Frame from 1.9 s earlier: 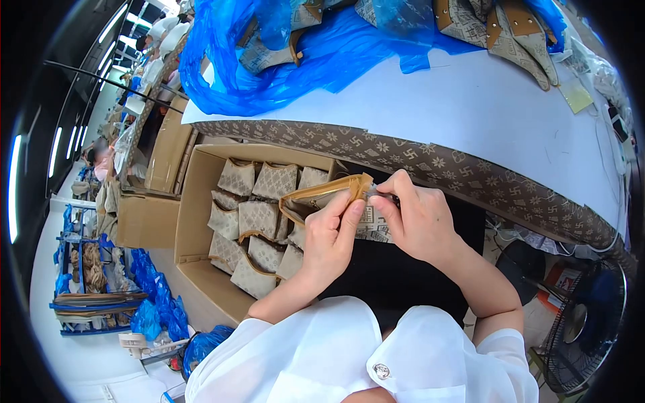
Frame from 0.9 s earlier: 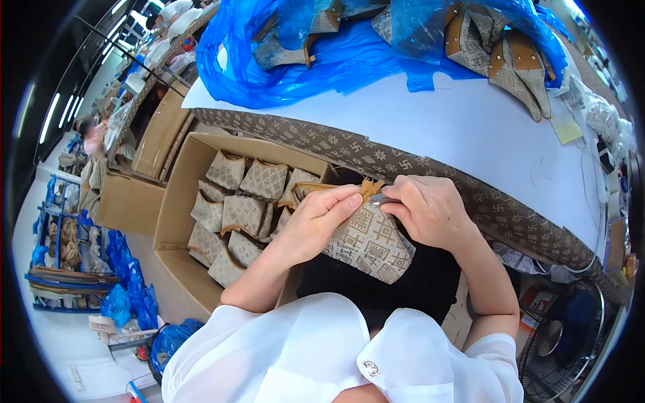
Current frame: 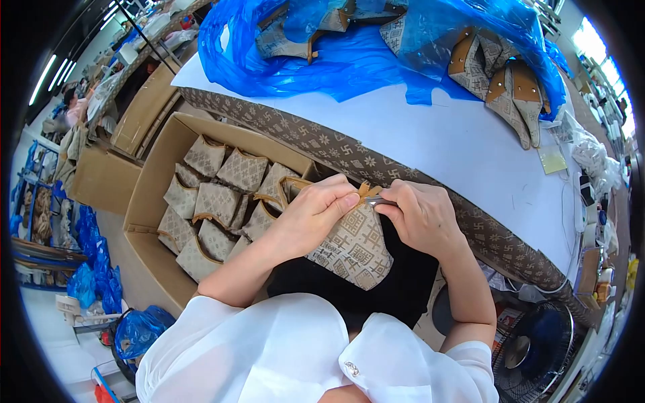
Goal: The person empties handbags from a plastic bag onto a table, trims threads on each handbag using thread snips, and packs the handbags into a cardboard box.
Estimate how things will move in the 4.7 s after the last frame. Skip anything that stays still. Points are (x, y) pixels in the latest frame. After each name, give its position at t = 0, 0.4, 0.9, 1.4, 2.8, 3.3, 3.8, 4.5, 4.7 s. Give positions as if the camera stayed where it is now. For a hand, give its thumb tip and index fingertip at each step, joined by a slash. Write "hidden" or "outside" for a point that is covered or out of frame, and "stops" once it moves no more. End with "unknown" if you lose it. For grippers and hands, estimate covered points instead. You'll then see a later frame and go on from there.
beige patterned handbag with tan trim: (349, 238) (332, 218) (336, 246) (314, 284) (331, 288) (329, 291) (330, 287) (319, 292) (320, 294)
dark-handled thread snips: (379, 200) (385, 230) (397, 243) (366, 299) (385, 267) (392, 266) (400, 266) (397, 306) (401, 300)
left hand: (358, 197)/(342, 210) (350, 215)/(366, 210) (350, 211)/(385, 200) (361, 254)/(365, 253) (378, 267)/(371, 257) (379, 262)/(368, 258) (376, 260)/(367, 262) (364, 277)/(352, 265) (372, 286)/(370, 277)
right hand: (381, 209)/(390, 196) (355, 231)/(381, 207) (378, 232)/(393, 218) (367, 282)/(364, 272) (388, 275)/(401, 270) (394, 276)/(397, 270) (407, 274)/(399, 246) (384, 302)/(377, 294) (385, 301)/(381, 296)

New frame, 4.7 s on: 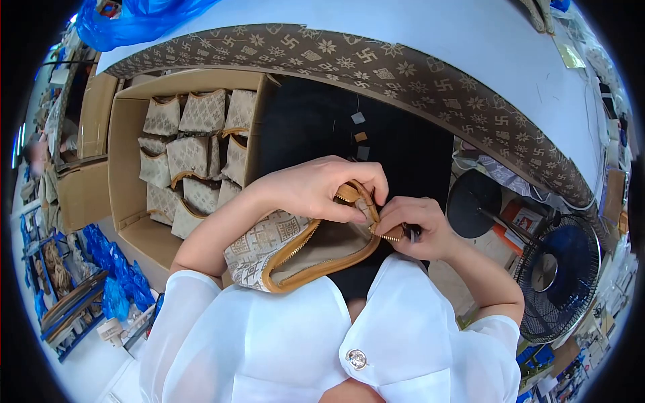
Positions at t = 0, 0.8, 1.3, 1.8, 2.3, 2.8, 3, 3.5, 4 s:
beige patterned handbag with tan trim: (300, 246) (304, 240) (304, 242) (322, 187) (359, 138) (361, 141) (357, 139) (357, 139) (364, 135)
dark-handled thread snips: (411, 233) (417, 210) (386, 198) (410, 185) (417, 214) (414, 204) (409, 204) (401, 208) (384, 215)
left hand: (368, 221)/(362, 209) (363, 196)/(364, 189) (362, 195)/(364, 189) (344, 156)/(340, 143) (351, 219)/(344, 191) (348, 217)/(338, 200) (353, 222)/(343, 206) (348, 212)/(346, 204) (360, 214)/(356, 201)
right hand: (390, 236)/(383, 232) (399, 219)/(395, 197) (396, 209)/(399, 188) (389, 192)/(389, 167) (400, 194)/(399, 172) (398, 213)/(413, 184) (399, 213)/(415, 189) (397, 220)/(414, 198) (391, 226)/(395, 202)

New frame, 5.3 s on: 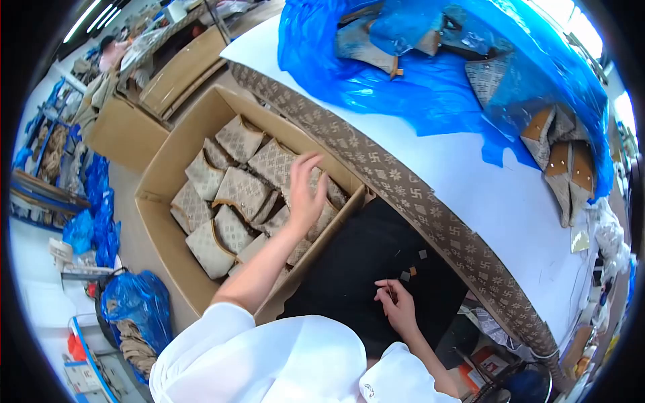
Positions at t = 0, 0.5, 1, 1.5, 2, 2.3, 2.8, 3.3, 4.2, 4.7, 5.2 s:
beige patterned handbag with tan trim: (365, 46) (392, 40) (349, 147) (385, 203) (392, 281) (393, 280) (398, 284) (377, 298) (355, 334) stops
dark-handled thread snips: (391, 293) (407, 282) (429, 289) (462, 287) (430, 276) (430, 275) (426, 287) (423, 297) (411, 347) hidden hidden
left hand: (323, 174)/(321, 157) (380, 54)/(382, 51) (311, 25)/(339, 50) (367, 149)/(372, 153) (411, 279)/(414, 267) (411, 278)/(411, 268) (412, 285)/(414, 276) (405, 284)/(441, 271) (401, 319)/(410, 306) (404, 311)/(408, 303) (406, 313)/(407, 305)
right hand: (381, 288)/(379, 279) (396, 284)/(390, 282) (424, 285)/(412, 286) (457, 289)/(445, 282) (421, 282)/(438, 270) (424, 280)/(438, 272) (429, 286)/(439, 278) (410, 286)/(434, 279) (400, 341)/(404, 331) (420, 318)/(406, 317) (415, 322)/(417, 321)

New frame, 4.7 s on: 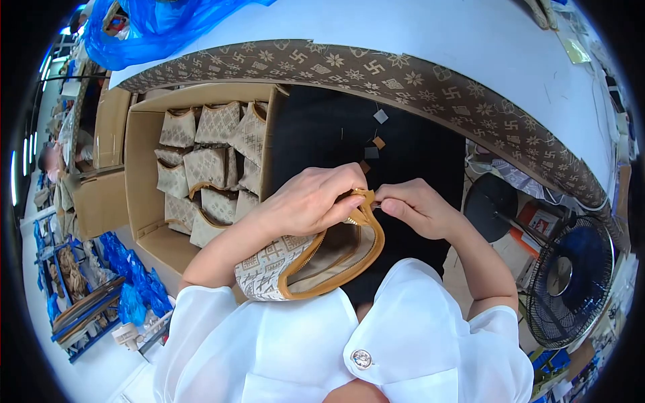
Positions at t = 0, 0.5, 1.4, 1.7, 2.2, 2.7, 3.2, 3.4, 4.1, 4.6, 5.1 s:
beige patterned handbag with tan trim: (307, 256) (305, 257) (306, 263) (306, 262) (305, 268) (300, 268) (297, 252) (304, 248) (304, 209) (302, 207) (286, 202)
dark-handled thread snips: hidden hidden hidden (410, 208) (409, 220) (381, 215) (379, 186) (406, 191) (402, 206) (372, 200) (349, 180)
left hand: (360, 201)/(359, 188) (365, 203)/(361, 192) (367, 201)/(366, 188) (364, 204)/(367, 195) (361, 232)/(359, 222) (357, 228)/(352, 218) (352, 201)/(346, 193) (357, 202)/(351, 195) (334, 212)/(321, 194) (342, 193)/(327, 184) (303, 185)/(292, 171)
right hand: (385, 202)/(377, 206) (384, 210)/(392, 207) (384, 217)/(383, 213) (383, 226)/(383, 216) (393, 232)/(392, 208) (400, 221)/(398, 196) (392, 192)/(398, 174) (389, 200)/(395, 177) (372, 195)/(372, 170) (377, 209)/(394, 186) (379, 172)/(390, 171)

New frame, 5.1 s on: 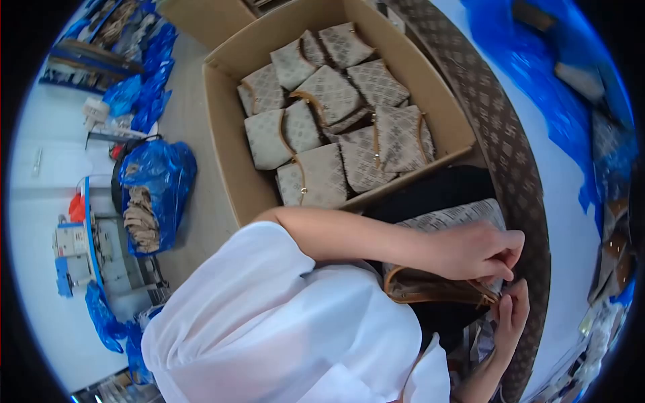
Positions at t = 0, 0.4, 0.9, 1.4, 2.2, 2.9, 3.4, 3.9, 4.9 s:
beige patterned handbag with tan trim: (443, 247) (455, 216) (296, 208) hidden hidden hidden hidden hidden (280, 170)
dark-handled thread snips: (487, 282) (482, 263) (474, 242) (452, 349) (492, 310) (473, 264) (472, 263) (468, 265) (466, 274)
left hand: (505, 281)/(500, 263) (417, 238)/(448, 194) (323, 185)/(328, 163) (370, 201)/(374, 192) (429, 270)/(441, 262) (468, 278)/(459, 281) (469, 278)/(460, 281) (465, 279)/(458, 281) (461, 286)/(454, 286)
right hand: (502, 296)/(501, 299) (485, 235)/(503, 203) (460, 240)/(459, 225) (449, 345)/(440, 349) (505, 303)/(496, 280) (386, 377)/(376, 374) (356, 386)/(347, 382) (326, 379)/(320, 373) (390, 376)/(383, 374)

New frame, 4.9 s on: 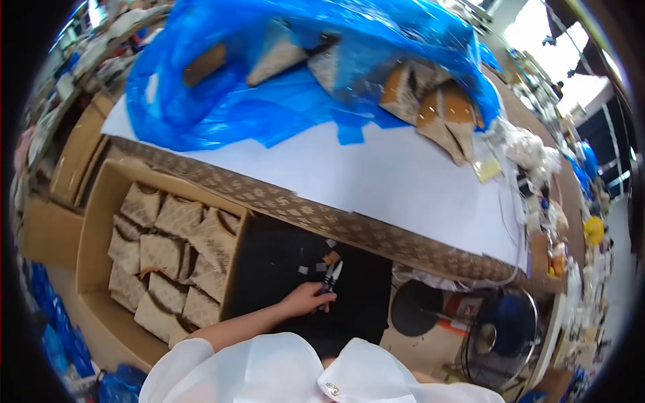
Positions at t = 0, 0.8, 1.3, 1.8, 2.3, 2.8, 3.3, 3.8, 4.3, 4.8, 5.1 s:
beige patterned handbag with tan trim: (278, 57) (278, 57) (278, 57) (284, 53) (264, 98) (241, 222) (324, 315) (329, 309) (324, 302) (319, 301) (319, 301)
dark-handled thread snips: (329, 283) (327, 285) (363, 270) (337, 267) (362, 285) (381, 277) (351, 274) (384, 273) (374, 289) (367, 284) (366, 284)
left hand: (334, 294)/(333, 297) (336, 294)/(333, 300) (345, 284)/(348, 278) (262, 75)/(261, 73) (163, 59)/(185, 52) (158, 189)/(172, 176) (316, 297)/(302, 253) (347, 298)/(343, 276) (341, 290)/(336, 274) (342, 292)/(337, 279) (342, 293)/(336, 280)
right hand: (387, 379)/(383, 381) (388, 355)/(384, 356) (355, 268)/(337, 266) (330, 273)/(321, 272) (372, 279)/(347, 270) (395, 269)/(373, 245) (320, 287)/(320, 262) (361, 269)/(365, 258) (377, 290)/(368, 267) (373, 289)/(360, 272) (378, 288)/(361, 273)

